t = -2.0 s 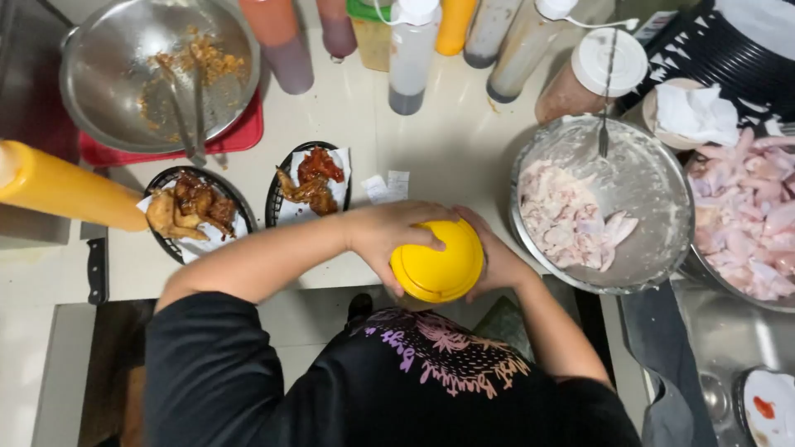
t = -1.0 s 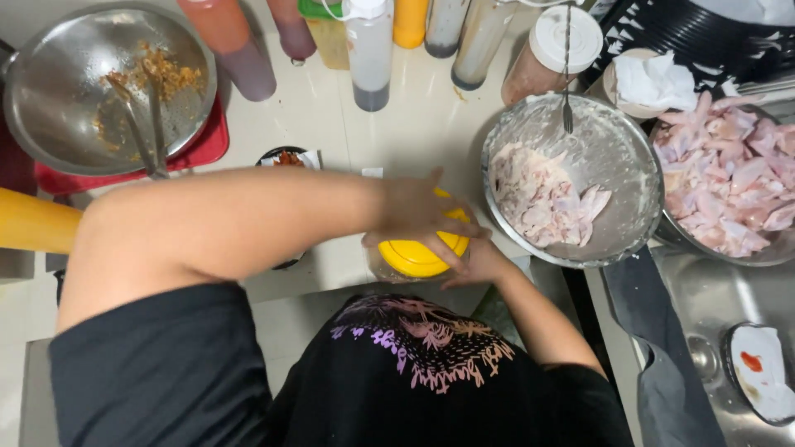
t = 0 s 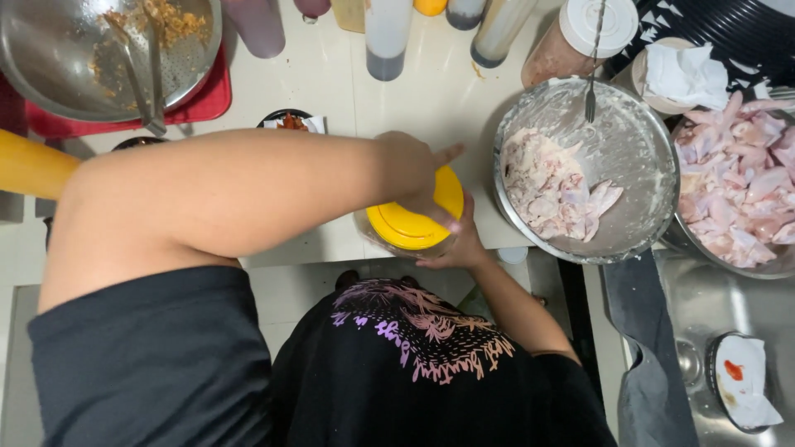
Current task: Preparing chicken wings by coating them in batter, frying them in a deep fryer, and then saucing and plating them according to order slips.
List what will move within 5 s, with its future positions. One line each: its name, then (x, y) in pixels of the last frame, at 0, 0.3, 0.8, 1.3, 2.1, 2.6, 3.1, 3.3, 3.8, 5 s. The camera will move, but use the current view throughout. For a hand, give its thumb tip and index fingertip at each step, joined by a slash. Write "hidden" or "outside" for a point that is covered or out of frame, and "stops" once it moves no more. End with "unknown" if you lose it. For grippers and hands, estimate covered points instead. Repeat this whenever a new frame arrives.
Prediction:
clear plastic jar: (407, 226) (414, 222) (421, 220) (429, 225) (431, 202) (431, 207) (421, 204) (409, 216) (432, 196) (447, 197)
yellow jar lid: (415, 205) (423, 192) (431, 186) (407, 148) (402, 111) stops
metal tongs: (143, 72) (143, 72) (143, 72) (143, 72) (143, 72) (111, 50) (267, 243) (308, 230) (280, 209) (250, 246)
golden garlic chicken wing: hidden hidden hidden hidden hidden hidden hidden hidden (419, 186) (459, 179)
left hand: (456, 233)/(464, 151) (398, 225)/(470, 220) (400, 221)/(477, 182) (473, 156)/(472, 147) (289, 93)/(292, 88) (138, 107)/(129, 109) (174, 322)/(171, 254) (282, 263)/(280, 266) (253, 214)/(244, 227) (169, 299)/(176, 280)
right hand: (425, 271)/(467, 193) (420, 264)/(469, 188) (422, 258)/(482, 182) (398, 243)/(473, 205) (487, 206)/(417, 200) (507, 229)/(464, 198) (404, 252)/(477, 217) (396, 261)/(458, 239) (411, 245)/(486, 211) (424, 246)/(504, 214)

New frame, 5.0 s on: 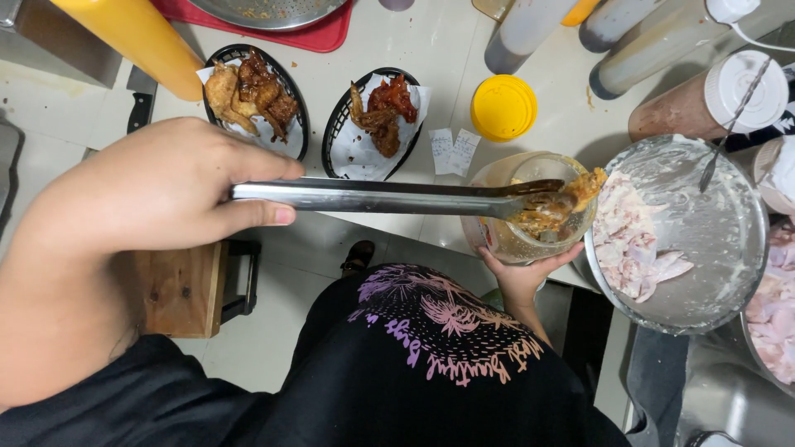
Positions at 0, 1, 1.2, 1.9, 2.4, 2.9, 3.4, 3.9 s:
clear plastic jar: (528, 207) (509, 223) (500, 224) (519, 208) (523, 200) (522, 208) (518, 229) (518, 163)
yellow jar lid: (503, 108) (503, 108) (503, 108) (503, 108) (503, 108) (503, 108) (503, 108) (500, 14)
metal tongs: (397, 196) (272, 176) (377, 231) (441, 187) (276, 139) (183, 31) outside outside
golden garlic chicken wing: (574, 197) (348, 151) stops
golden garlic chicken wing: hidden hidden (511, 229) (525, 221) (363, 151) (374, 146) stops
left hand: (285, 218)/(290, 201) (148, 210)/(179, 161) (266, 242)/(307, 196) (326, 173)/(311, 211) (175, 137)/(195, 135) (136, 69)/(78, 58) (453, 105)/(457, 89) (485, 22)/outside
right hand: (485, 246)/(582, 244) (552, 235)/(487, 220) (560, 239)/(491, 222) (510, 250)/(558, 228) (487, 242)/(585, 224) (484, 243)/(581, 228) (482, 266)/(577, 268) (474, 200)/(574, 194)

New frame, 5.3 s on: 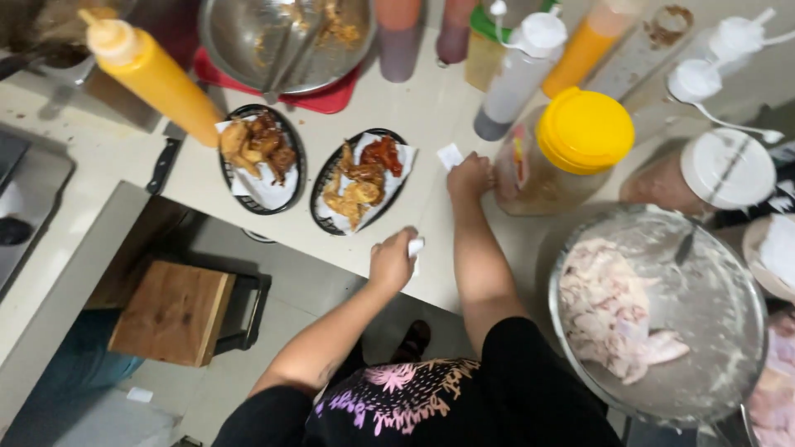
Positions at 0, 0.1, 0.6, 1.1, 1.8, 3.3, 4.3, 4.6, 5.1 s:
white paper order slip: (415, 250) (384, 263) (183, 329) (39, 439) outside outside stops
white paper order slip: (451, 156) (450, 153) (453, 188) (157, 399) outside outside outside stops
left hand: (409, 254)/(410, 235) (391, 272)/(384, 258) (208, 325)/(166, 330) (81, 427)/(28, 407) outside outside/(83, 407) outside/(86, 407) outside/(89, 404) outside/(83, 407)
right hand: (463, 165)/(474, 157) (465, 164)/(471, 162) (459, 189)/(484, 169) (219, 360)/(217, 346) (152, 446)/(162, 394) (190, 429)/(201, 383) (192, 432)/(203, 387) (193, 432)/(203, 389) (199, 435)/(204, 390)

